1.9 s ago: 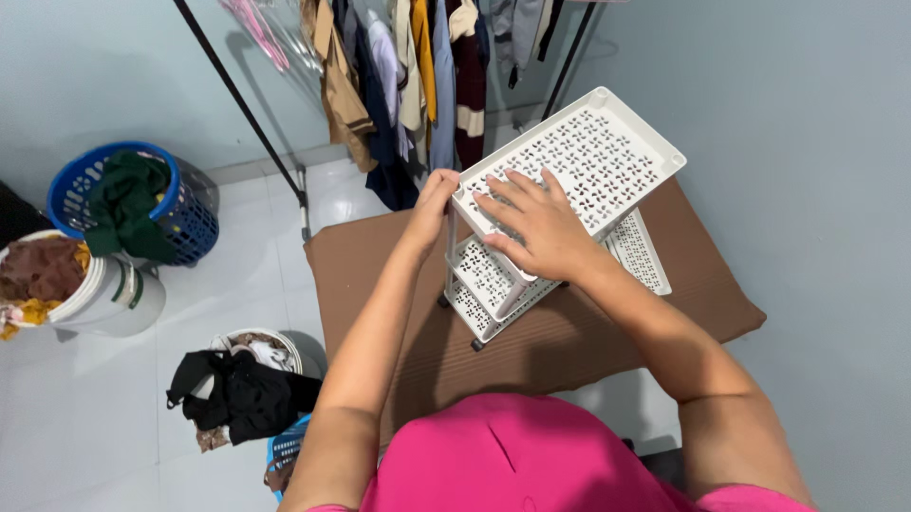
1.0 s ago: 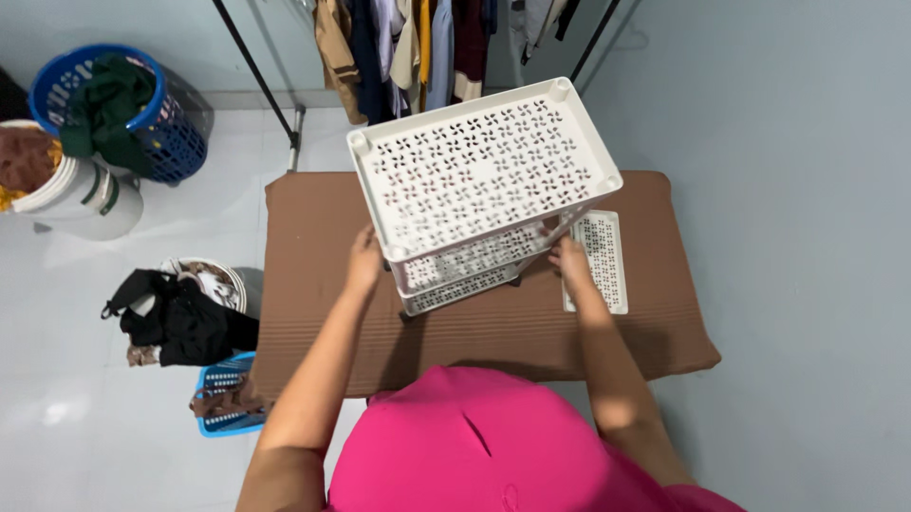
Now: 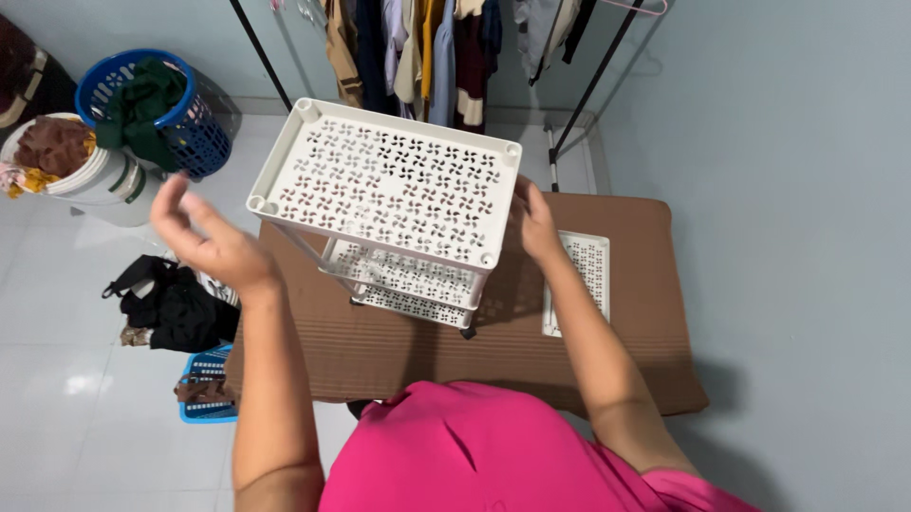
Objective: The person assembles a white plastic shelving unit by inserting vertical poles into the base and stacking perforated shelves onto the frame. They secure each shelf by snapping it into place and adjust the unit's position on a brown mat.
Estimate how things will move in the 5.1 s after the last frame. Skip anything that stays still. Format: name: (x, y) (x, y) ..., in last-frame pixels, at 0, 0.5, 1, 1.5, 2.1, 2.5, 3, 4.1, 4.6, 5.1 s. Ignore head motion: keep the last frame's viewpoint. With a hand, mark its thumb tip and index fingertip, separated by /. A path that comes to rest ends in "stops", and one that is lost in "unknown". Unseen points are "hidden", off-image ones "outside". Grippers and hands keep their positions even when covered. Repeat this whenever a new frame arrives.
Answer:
white wheeled shelving unit: (396, 216) (401, 213) (401, 213) (403, 220) (396, 225) (396, 225) (381, 211) (391, 191) (391, 182) (395, 183)
left hand: (201, 200)/(194, 185) (524, 148)/(522, 138) (515, 149)/(516, 138) (512, 156)/(523, 119) (384, 205)/(372, 174) (240, 197)/(283, 187) (262, 201)/(287, 209) (286, 229)/(313, 214) (342, 256)/(302, 246) (470, 291)/(433, 266)
right hand: (510, 198)/(509, 176) (501, 166)/(503, 145) (500, 166)/(503, 142) (515, 145)/(496, 137) (517, 151)/(495, 144) (519, 256)/(496, 242) (508, 216)/(491, 224) (513, 227)/(492, 225) (520, 253)/(525, 242) (563, 298)/(580, 289)

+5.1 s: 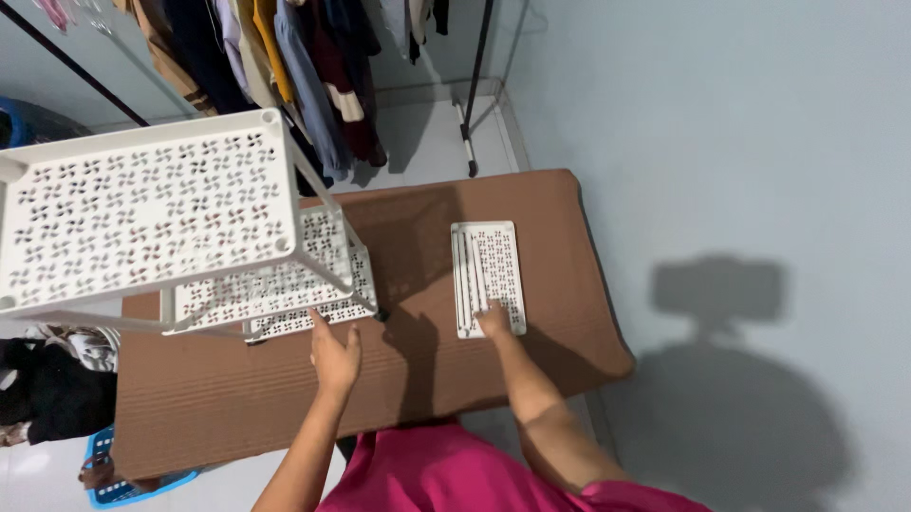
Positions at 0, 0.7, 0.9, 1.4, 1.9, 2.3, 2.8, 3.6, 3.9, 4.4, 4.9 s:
white wheeled shelving unit: (192, 235) (192, 235) (192, 235) (192, 235) (204, 266) (217, 270) (221, 271) (195, 255) stops
white plastic pole: (480, 276) (493, 269) (488, 258) (466, 182) (361, 42) (282, 33) (239, 41) (222, 58) stops
left hand: (355, 328)/(308, 309) (366, 326)/(348, 310) (357, 324)/(353, 322) (253, 301)/(254, 297) (300, 287)/(286, 243) (301, 288)/(292, 244) (304, 291)/(298, 246) (301, 311)/(298, 302) (408, 315)/(409, 294) (428, 323)/(420, 309) (427, 313)/(421, 304)
right hand: (467, 305)/(485, 289) (477, 314)/(488, 305) (466, 294)/(477, 279) (398, 203)/(410, 186) (310, 90)/(325, 74) (277, 104)/(290, 85) (262, 113)/(280, 96) (440, 219)/(438, 210) (473, 267)/(468, 264) (476, 298)/(483, 289) (476, 315)/(480, 314)

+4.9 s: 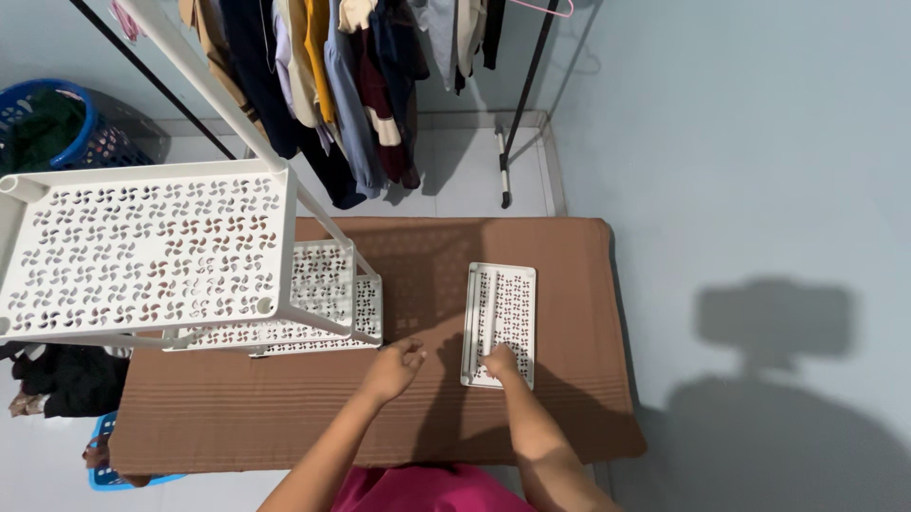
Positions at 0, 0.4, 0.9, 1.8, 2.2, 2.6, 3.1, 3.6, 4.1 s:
white wheeled shelving unit: (185, 267) (185, 267) (185, 267) (209, 323) (236, 301) (217, 306) (209, 310) (188, 281) (188, 281)
white plastic pole: (488, 313) (432, 303) (363, 351) (27, 162) (23, 117) outside outside outside outside
left hand: (422, 353)/(418, 342) (451, 318)/(435, 292) (365, 379)/(372, 367) (11, 241)/(14, 215) (73, 212)/(102, 204) (60, 214)/(95, 208) (61, 214)/(97, 206) outside (201, 383)/(206, 381)
right hand: (477, 357)/(481, 355) (436, 354)/(440, 339) (380, 393)/(376, 373) outside outside/(5, 169) outside outside outside (330, 338)/(321, 330)

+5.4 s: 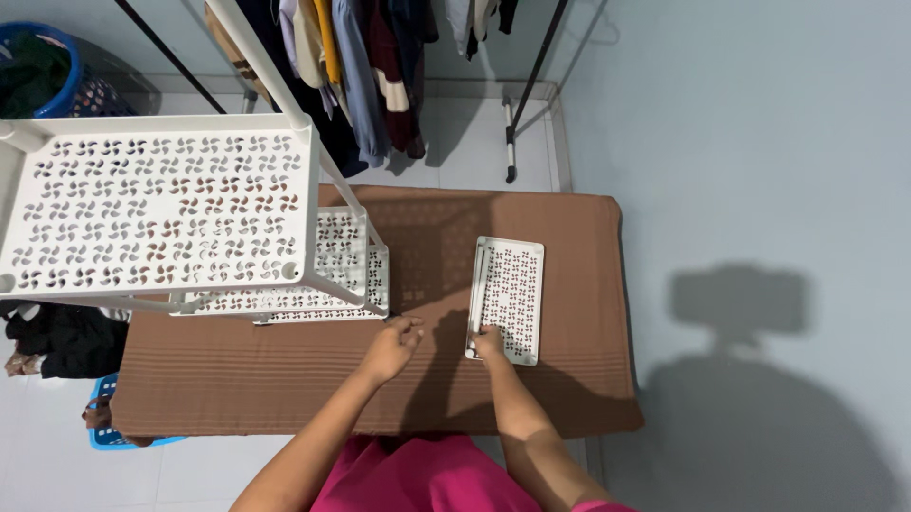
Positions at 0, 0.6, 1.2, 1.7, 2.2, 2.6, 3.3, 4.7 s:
white wheeled shelving unit: (196, 228) (196, 228) (196, 228) (196, 228) (202, 269) (198, 268) (212, 263) (211, 247)
white plastic pole: (481, 296) (464, 283) (391, 411) (313, 376) (275, 259) (121, 275) (190, 245) (172, 242)
left hand: (419, 333)/(420, 321) (432, 331)/(421, 303) (402, 383)/(423, 366) (206, 333)/(203, 309) (236, 342)/(231, 318) (235, 342)/(227, 322) (254, 335)/(244, 304) (396, 362)/(405, 352)
right hand: (460, 320)/(472, 317) (450, 320)/(455, 309) (402, 354)/(394, 331) (354, 341)/(353, 319) (312, 256)/(324, 231) (262, 289)/(274, 266) (306, 301)/(309, 267) (450, 327)/(455, 320)

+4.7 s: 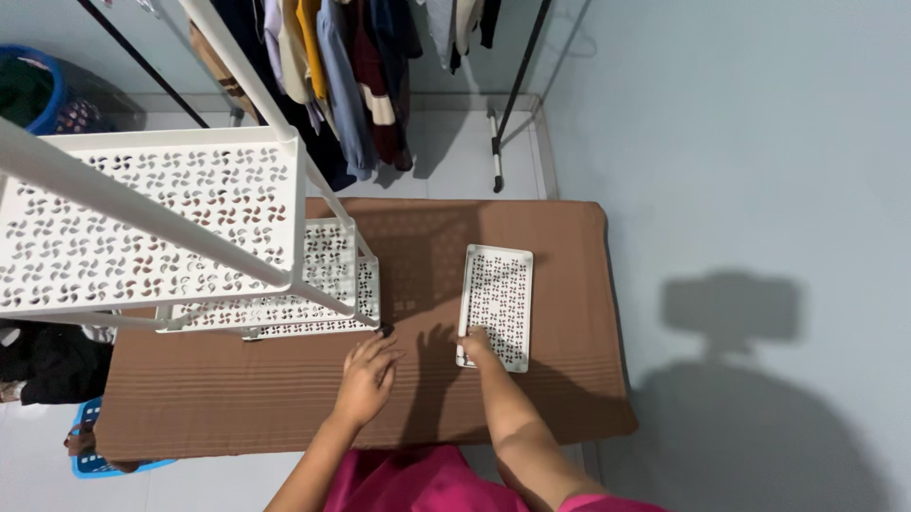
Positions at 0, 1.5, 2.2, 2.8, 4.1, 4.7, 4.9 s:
white wheeled shelving unit: (192, 239) (192, 239) (239, 288) (239, 274) (13, 401) (93, 346) (112, 340)
white plastic pole: (135, 210) (135, 210) (135, 210) (135, 210) (25, 387) (91, 340) (110, 331)
white plastic pole: (465, 304) (71, 445) outside outside outside outside outside
left hand: (391, 367)/(399, 357) outside (19, 329)/(92, 306) (37, 321)/(123, 317) outside outside outside
right hand: (444, 331)/(449, 324) (123, 446)/(121, 424) outside outside outside/(84, 250) (189, 277)/(245, 276) (222, 268)/(267, 266)

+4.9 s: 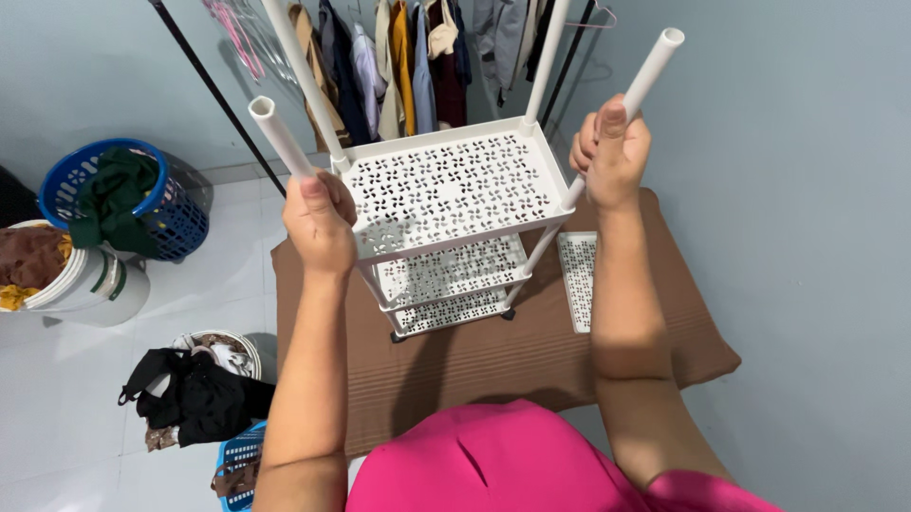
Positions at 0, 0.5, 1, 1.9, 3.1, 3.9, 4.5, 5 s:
white wheeled shelving unit: (450, 225) (471, 220) (469, 212) (408, 215) stops
white perforated shelf tray: (579, 280) (579, 280) (579, 280) (579, 280) (616, 256) (597, 283) (581, 268) (458, 315)
white plastic pole: (622, 117) (655, 106) (653, 95) stops
white plastic pole: (302, 171) (327, 162) (340, 182) stops
left hand: (310, 184)/(333, 195) (345, 204)/(362, 209) (384, 220)/(383, 225) (391, 277)/(342, 285) (509, 272)/(495, 268) (499, 297)/(507, 289) (472, 294)/(478, 275) (320, 415)/(319, 363)
right hand: (621, 110)/(604, 134) (631, 140)/(603, 155) (569, 157)/(565, 139) (576, 280)/(581, 282) (608, 279)/(604, 271) (704, 197)/(689, 195) (533, 321)/(540, 276) (595, 279)/(605, 257)

